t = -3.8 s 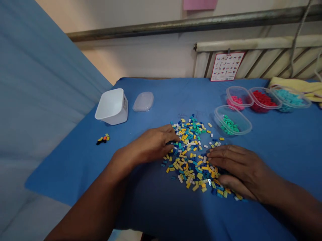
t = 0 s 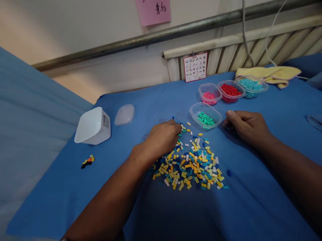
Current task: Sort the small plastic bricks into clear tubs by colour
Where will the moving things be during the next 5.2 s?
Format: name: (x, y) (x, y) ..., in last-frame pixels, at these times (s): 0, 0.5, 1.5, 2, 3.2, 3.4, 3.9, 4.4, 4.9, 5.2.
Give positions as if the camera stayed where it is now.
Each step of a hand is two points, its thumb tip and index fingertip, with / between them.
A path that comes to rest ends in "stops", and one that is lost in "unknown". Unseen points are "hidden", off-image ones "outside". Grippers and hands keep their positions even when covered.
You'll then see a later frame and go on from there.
small green plastic brick: hidden hidden hidden hidden hidden (182, 130) (194, 113) hidden hidden hidden
left hand: (177, 135)/(177, 136) (176, 133)/(179, 133) (176, 129)/(177, 128) (177, 136)/(177, 131) (179, 135)/(179, 134) (179, 133)/(179, 134) (190, 116)/(191, 116) (179, 122)/(180, 123) (182, 137)/(182, 139) (184, 129)/(184, 131)

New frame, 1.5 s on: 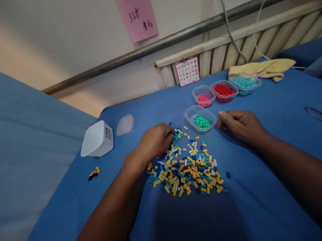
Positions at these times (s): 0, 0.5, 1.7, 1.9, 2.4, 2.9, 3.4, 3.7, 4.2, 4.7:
small green plastic brick: hidden hidden hidden (180, 135) (188, 118) hidden hidden hidden hidden hidden
left hand: (173, 135)/(175, 134) (175, 142)/(175, 136) (177, 140)/(178, 139) (177, 139)/(178, 139) (185, 122)/(186, 121) (174, 128)/(176, 129) (179, 143)/(180, 144) (181, 134)/(182, 135) (192, 122)/(193, 121) (154, 137)/(155, 139)

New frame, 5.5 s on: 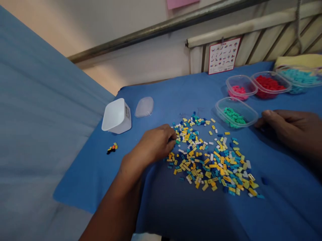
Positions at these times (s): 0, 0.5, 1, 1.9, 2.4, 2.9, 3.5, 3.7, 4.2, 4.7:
left hand: (171, 142)/(174, 141) (173, 145)/(177, 146) (178, 137)/(180, 139) (186, 112)/(188, 113) (172, 135)/(173, 134) (197, 141)/(194, 143) (183, 136)/(183, 138) (189, 140)/(195, 140) (188, 140)/(185, 144) (234, 106)/(235, 106)
right hand: (260, 114)/(258, 126) (259, 115)/(257, 126) (259, 115)/(257, 126) (251, 115)/(246, 111) (252, 116)/(248, 112) (254, 114)/(249, 112) (254, 114)/(248, 111) (254, 114)/(249, 111) (253, 114)/(247, 112) (252, 112)/(245, 112)

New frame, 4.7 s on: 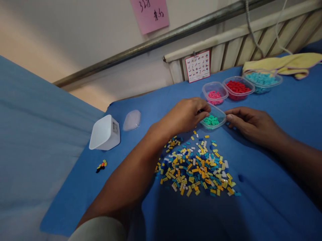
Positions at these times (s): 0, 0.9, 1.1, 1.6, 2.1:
left hand: (207, 115)/(209, 114) (181, 134)/(183, 133) (178, 136)/(181, 135) (177, 138)/(180, 136) (181, 137)/(186, 136)

